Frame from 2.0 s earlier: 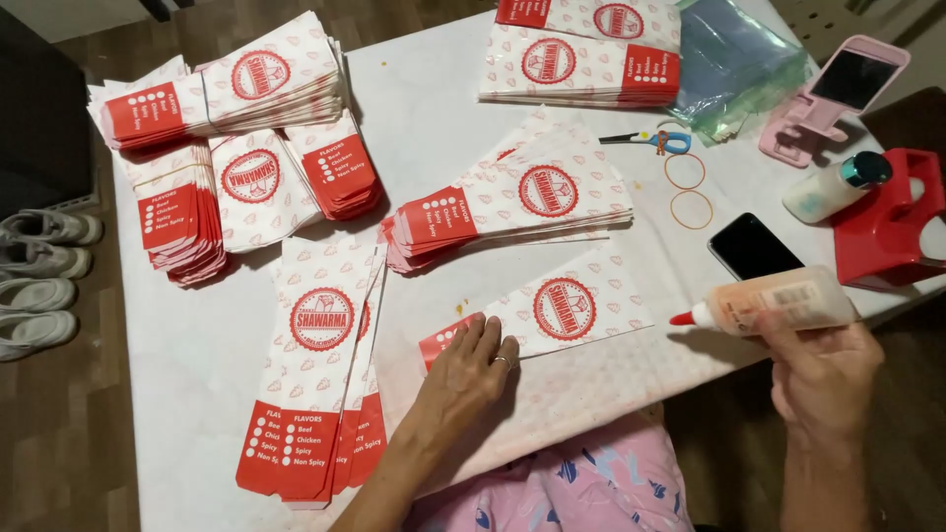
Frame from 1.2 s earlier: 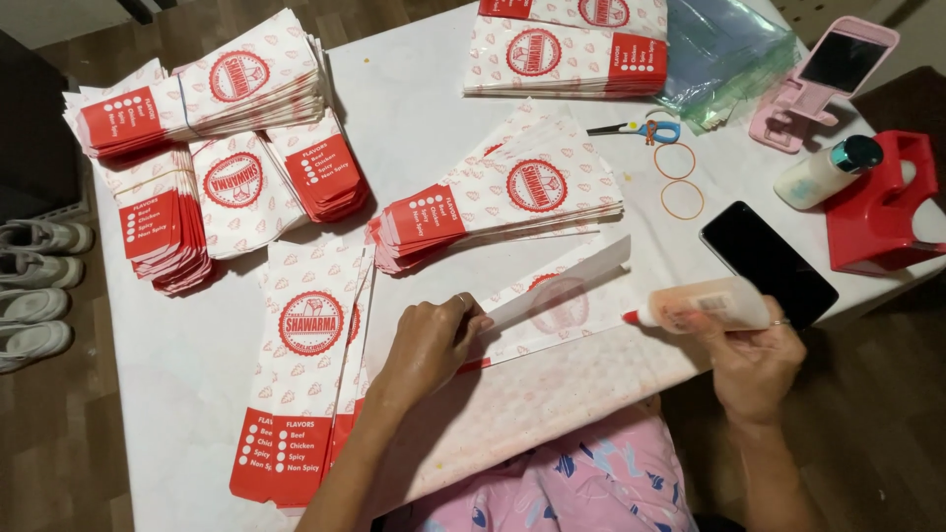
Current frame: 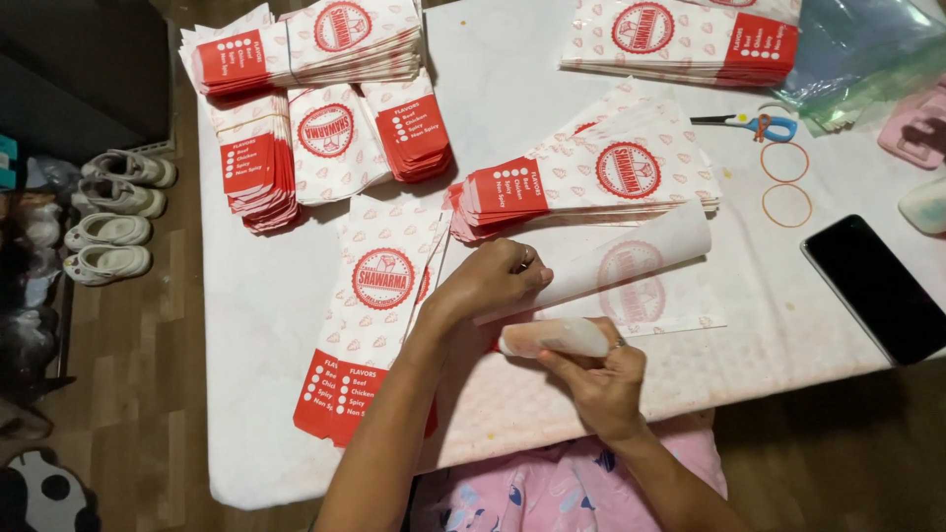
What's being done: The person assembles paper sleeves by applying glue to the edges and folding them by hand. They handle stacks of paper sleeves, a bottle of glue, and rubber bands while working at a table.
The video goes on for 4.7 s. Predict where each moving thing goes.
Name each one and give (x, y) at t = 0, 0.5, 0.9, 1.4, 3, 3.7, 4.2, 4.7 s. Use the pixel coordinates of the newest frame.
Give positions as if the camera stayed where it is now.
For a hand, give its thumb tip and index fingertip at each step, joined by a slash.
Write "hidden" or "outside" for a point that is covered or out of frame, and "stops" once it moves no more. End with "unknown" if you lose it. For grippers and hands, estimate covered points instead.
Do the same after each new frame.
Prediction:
glue bottle with red nozzle: (556, 340) (820, 308) (815, 303) (815, 303) (815, 303) (829, 318) hidden hidden
red and white shawarma paper sleeve: (603, 284) (606, 296) (605, 297) (605, 295) (341, 258) (381, 299) stops
red and white shawarma paper sleeve: (599, 176) (599, 176) (599, 176) (599, 176) (615, 246) (623, 295) (602, 289) (602, 289)
left hand: (542, 277)/(530, 293) (574, 335)/(563, 333) (596, 359)/(590, 305) (600, 378)/(575, 302) (326, 367)/(316, 299) (570, 332)/(565, 291) (532, 341)/(520, 318) (407, 363)/(372, 336)
right hand: (543, 359)/(558, 338) (833, 307)/(850, 288) (629, 381)/(644, 320) (635, 360)/(659, 285) (646, 280)/(626, 252) (808, 318)/(796, 316) unknown

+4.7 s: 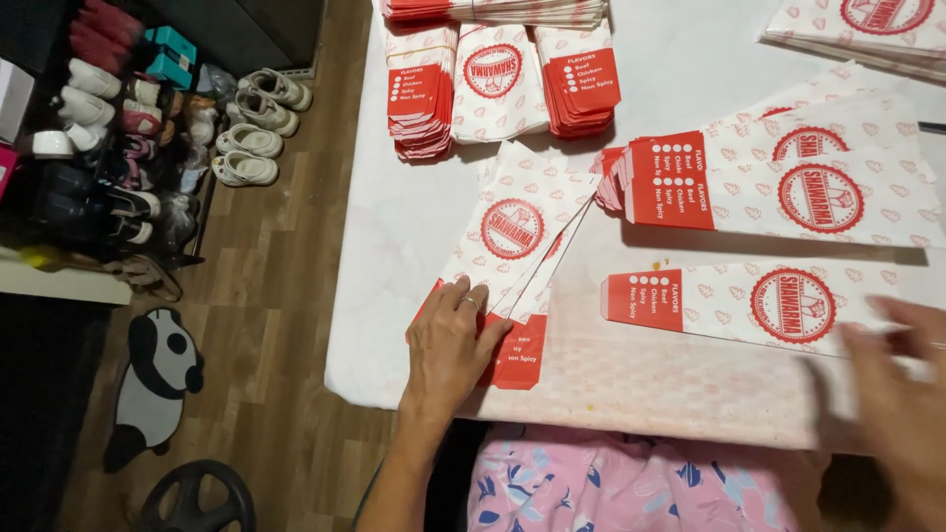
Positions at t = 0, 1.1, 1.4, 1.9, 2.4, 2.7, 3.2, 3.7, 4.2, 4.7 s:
red and white shawarma paper sleeve: (500, 254) (496, 246) (491, 254) (484, 249) (478, 245) (478, 245) (478, 245) (478, 245) hidden hidden
red and white shawarma paper sleeve: hidden (519, 286) (552, 290) (522, 266) (515, 274) (507, 282) stops
red and white shawarma paper sleeve: (758, 304) (758, 304) (758, 304) (758, 304) (758, 304) (758, 304) (756, 295) (783, 302) (793, 301) (797, 294)
left hand: (509, 324)/(480, 290) (438, 293)/(443, 295) (476, 322)/(467, 314) (427, 310)/(424, 292) (467, 345)/(432, 301) (593, 333)/(591, 296) (695, 330)/(704, 297) (697, 335)/(711, 311) (702, 289)/(692, 294) (705, 277)/(689, 285)
right hand: (795, 329)/(825, 300) (482, 330)/(478, 310) (508, 328)/(506, 328) (459, 287)/(459, 278) (811, 302)/(817, 280) outside outside outside outside outside

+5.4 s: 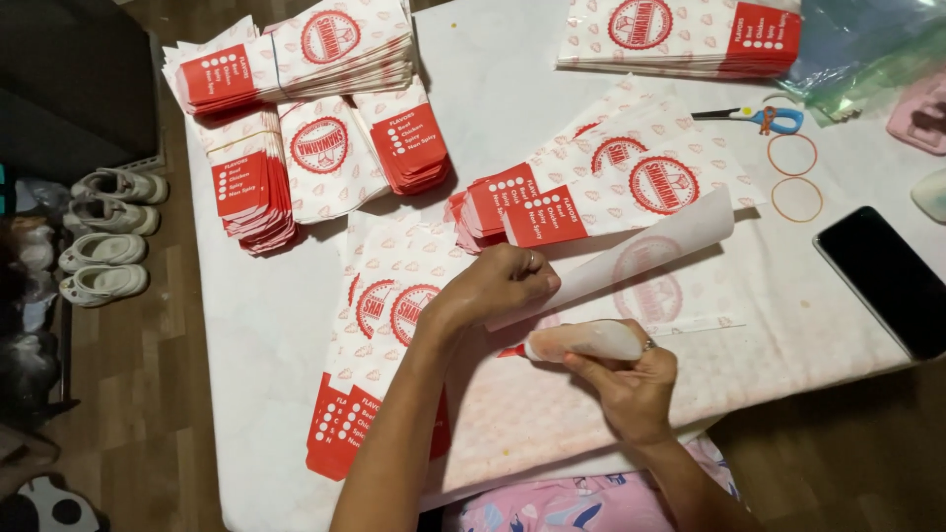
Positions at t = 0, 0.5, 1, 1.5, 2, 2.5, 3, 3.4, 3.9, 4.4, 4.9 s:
glue bottle with red nozzle: (584, 343) (639, 376) (841, 335) (827, 315) (827, 315) (827, 315) (805, 289) (867, 322) (921, 351) (881, 345) (832, 341)
red and white shawarma paper sleeve: (618, 278) (631, 300) (626, 297) (568, 320) (392, 334) (396, 338) stops
red and white shawarma paper sleeve: (636, 194) (636, 194) (636, 194) (636, 194) (636, 194) (645, 206) (646, 211) (628, 300) (634, 313) stops
left hand: (550, 286)/(544, 302) (576, 353)/(585, 335) (584, 328)/(567, 296) (507, 363)/(510, 348) (337, 411)/(312, 373) (432, 380)/(384, 368) (587, 256)/(602, 211) (591, 364)/(589, 319) (601, 372)/(595, 348) (594, 345)/(582, 351) (581, 330)/(576, 341)
right hand: (568, 361)/(586, 341) (644, 375)/(630, 327) (843, 336)/(831, 316) (699, 245)/(701, 205) (683, 297)/(670, 273) (652, 263)/(640, 247) (775, 300)/(814, 260) (837, 332)/(875, 311) (926, 365)/outside (874, 361)/(921, 359) (818, 346)/(857, 342)

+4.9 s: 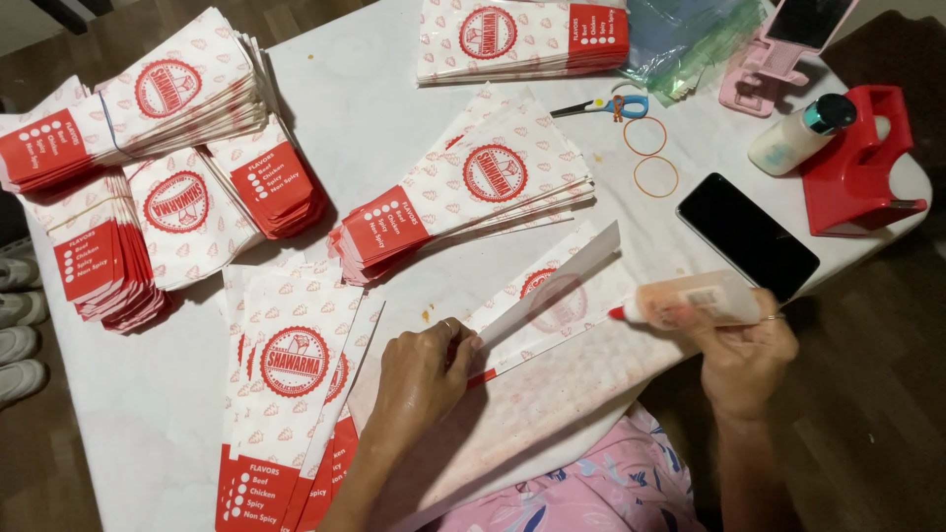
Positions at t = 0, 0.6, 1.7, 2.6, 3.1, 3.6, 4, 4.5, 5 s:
glue bottle with red nozzle: (695, 303) (702, 297) (702, 279) (694, 283) (694, 283) (694, 283) (694, 283) (681, 257) (752, 272)
red and white shawarma paper sleeve: (532, 310) (531, 312) (517, 315) (525, 310) (515, 314) (492, 311) (222, 371) (274, 382) (274, 382)
red and white shawarma paper sleeve: (470, 188) (470, 188) (470, 188) (470, 188) (470, 188) (470, 188) (471, 202) (507, 313) (510, 317)
left hand: (473, 340)/(472, 352) (467, 336)/(463, 346) (488, 376)/(481, 369) (493, 404)/(486, 364) (491, 352)/(468, 338) (439, 369)/(444, 360) (203, 465)/(182, 435) (457, 387)/(445, 359) (466, 382)/(465, 359)
right hand: (685, 309)/(715, 299) (694, 309)/(723, 297) (705, 273)/(723, 254) (530, 399)/(514, 336) (537, 342)/(537, 266) (563, 224)/(566, 198) (507, 235)/(485, 202) (656, 299)/(662, 267) (743, 303)/(756, 281)

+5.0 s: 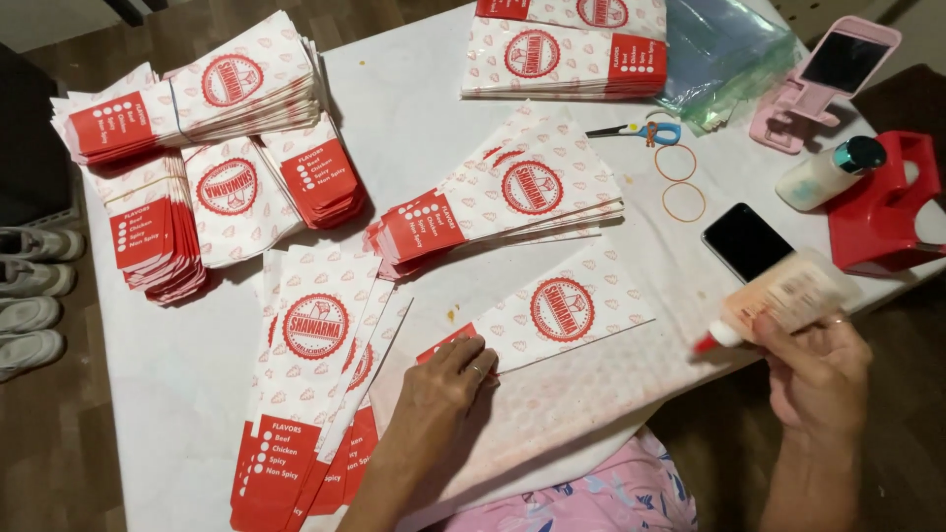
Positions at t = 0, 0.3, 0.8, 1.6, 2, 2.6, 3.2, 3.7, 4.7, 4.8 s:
glue bottle with red nozzle: (778, 301) (690, 328) (745, 311) (542, 363) (632, 315) (712, 301) stops
red and white shawarma paper sleeve: (538, 321) (539, 319) (539, 316) (534, 310) (525, 317) (539, 317) (534, 322) (550, 358) (302, 377) (302, 377)
red and white shawarma paper sleeve: (507, 198) (507, 198) (507, 198) (507, 198) (507, 198) (507, 198) (507, 198) (505, 200) (548, 324) (546, 320)
left hand: (493, 379)/(493, 357) (480, 355)/(477, 357) (473, 348)/(469, 354) (456, 335)/(455, 345) (476, 363)/(476, 372) (500, 392)/(500, 369) (484, 416)/(482, 372) (570, 459)/(533, 360) (504, 386)/(497, 357) (513, 381)/(507, 353)
right hand: (768, 330)/(782, 310) (674, 342)/(688, 325) (731, 321)/(758, 307) (535, 381)/(547, 355) (644, 324)/(649, 312) (641, 319)/(658, 282) (602, 383)/(620, 312) (530, 253)/(524, 205) (699, 336)/(749, 288) (701, 337)/(737, 305)

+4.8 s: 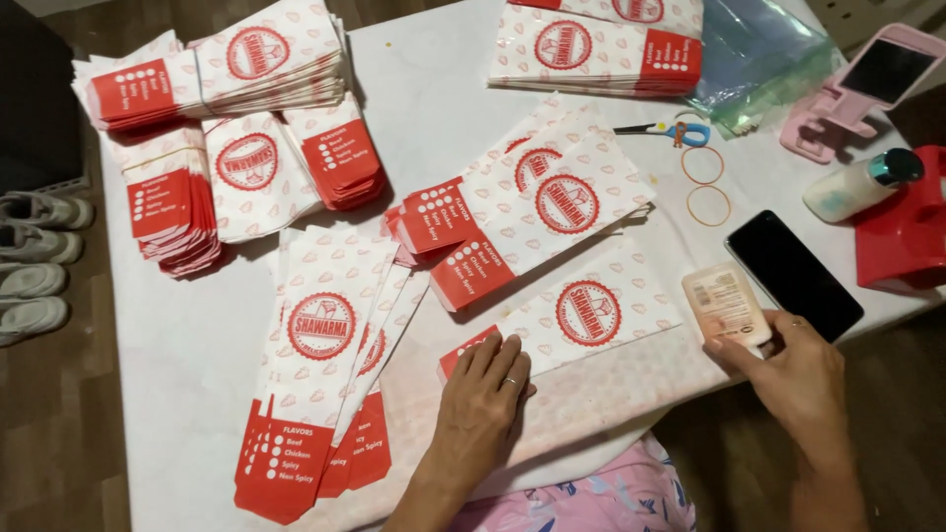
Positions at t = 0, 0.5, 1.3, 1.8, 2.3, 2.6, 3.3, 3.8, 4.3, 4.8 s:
glue bottle with red nozzle: (727, 310) (808, 336) (786, 324) (712, 335) (529, 381) (687, 313) (729, 321) stops
red and white shawarma paper sleeve: (562, 322) (567, 320) (564, 321) (563, 321) (563, 311) (545, 322) (540, 340) stops
left hand: (529, 384)/(524, 355) (525, 367)/(520, 374) (508, 340)/(501, 347) (504, 337)/(496, 344) (494, 329)/(482, 348) (473, 332)/(472, 327) (470, 400)/(472, 383) (473, 397)/(474, 381) (515, 389)/(507, 392) (487, 372)/(465, 331)
right hand: (719, 351)/(758, 320) (803, 351)/(826, 335) (770, 329)/(792, 324) (696, 344)/(714, 332) (517, 405)/(532, 384) (693, 328)/(696, 320) (629, 376)/(616, 360) (632, 371)/(619, 357) (565, 372)/(585, 371) (574, 373)/(584, 282)

